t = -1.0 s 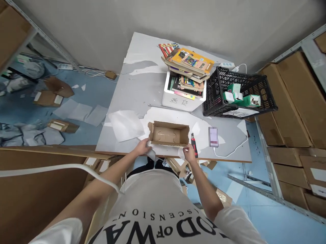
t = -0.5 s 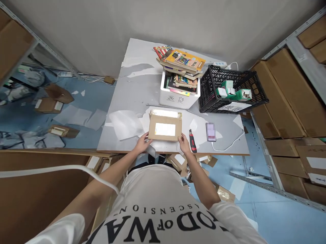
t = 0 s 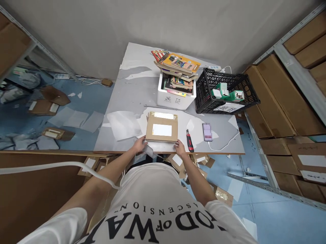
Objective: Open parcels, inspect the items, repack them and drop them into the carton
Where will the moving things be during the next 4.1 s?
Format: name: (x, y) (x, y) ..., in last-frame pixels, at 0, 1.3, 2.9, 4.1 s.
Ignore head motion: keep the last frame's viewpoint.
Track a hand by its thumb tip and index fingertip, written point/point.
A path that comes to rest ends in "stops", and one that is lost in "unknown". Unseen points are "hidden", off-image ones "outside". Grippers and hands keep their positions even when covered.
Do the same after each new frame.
red and black utility knife: (190, 141) hidden (187, 121) (189, 129)
right hand: (175, 145)/(175, 139) (178, 133)/(180, 134) (188, 127)/(187, 120) (194, 131)/(184, 128)

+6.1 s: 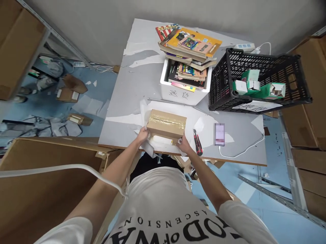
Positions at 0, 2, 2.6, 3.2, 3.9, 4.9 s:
small opened cardboard box: (166, 127) (202, 187) hidden hidden hidden hidden
large open cardboard carton: (56, 186) (56, 186) (56, 186) outside (2, 235) outside
white wrapping sheet: (145, 122) (196, 167) hidden hidden hidden hidden
left hand: (148, 129)/(150, 128) (199, 184)/(197, 170) (173, 158)/(176, 147) (98, 178)/(99, 170) (97, 189)/(100, 185) (97, 193)/(101, 177)
right hand: (177, 143)/(182, 129) (210, 211)/(221, 213) (196, 157)/(203, 148) (135, 154)/(135, 146) (85, 174)/(83, 172) (73, 149)/(62, 147)

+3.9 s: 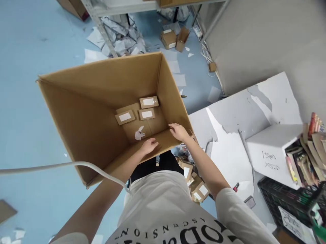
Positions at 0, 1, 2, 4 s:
taped cardboard parcel with white labels: (149, 102) (149, 102) (149, 102) (156, 126)
large open cardboard carton: (117, 115) (117, 110) (117, 101) (139, 125)
left hand: (159, 144)/(157, 140) (161, 149)/(170, 141) (95, 143)/(99, 146) (155, 143)/(152, 143)
right hand: (171, 130)/(168, 126) (179, 106)/(175, 95) (152, 152)/(153, 146) (157, 124)/(156, 120)

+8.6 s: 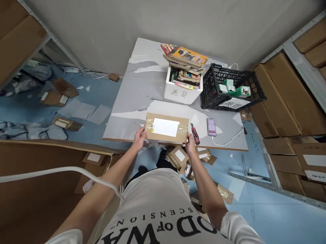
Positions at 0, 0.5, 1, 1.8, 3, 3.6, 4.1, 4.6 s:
taped cardboard parcel with white labels: (167, 129) (171, 123) (172, 124) (171, 126) (170, 125) (172, 127) stops
left hand: (145, 132)/(148, 128) (156, 124)/(156, 122) (154, 134)/(153, 127) (156, 123)/(156, 124) (158, 133)/(157, 131) (157, 123)/(155, 126) (158, 122)/(156, 126) unknown

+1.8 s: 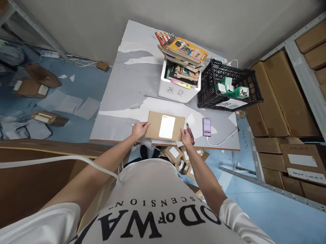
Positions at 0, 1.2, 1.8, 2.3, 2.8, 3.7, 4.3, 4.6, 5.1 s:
left hand: (149, 124)/(149, 124) (151, 135)/(150, 132) (150, 125)/(148, 127) (152, 124)/(149, 127) unknown
right hand: (182, 129)/(181, 133) (176, 139)/(178, 134) (185, 130)/(184, 132) (183, 127)/(183, 132) (180, 142)/(181, 134) (180, 129)/(180, 134) (176, 143)/(177, 137) (179, 138)/(179, 135) (183, 125)/(183, 130)

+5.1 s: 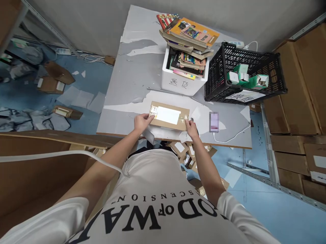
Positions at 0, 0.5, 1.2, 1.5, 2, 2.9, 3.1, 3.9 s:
red and black utility knife: (193, 122) (194, 127) (209, 117) (165, 114) (164, 115) (208, 123) (207, 127) (196, 126)
left hand: (154, 117)/(151, 116) (153, 116)/(150, 115) (159, 136)/(164, 128) (164, 131)/(167, 121) (163, 132)/(166, 122) (164, 131)/(167, 121) (167, 131)/(168, 117) (170, 128)/(168, 107)
right hand: (186, 120)/(186, 125) (195, 127)/(195, 127) (205, 122)/(209, 118) (171, 118)/(165, 111) (172, 117)/(161, 112) (217, 130)/(208, 122) (209, 133)/(211, 124) (199, 132)/(198, 124)

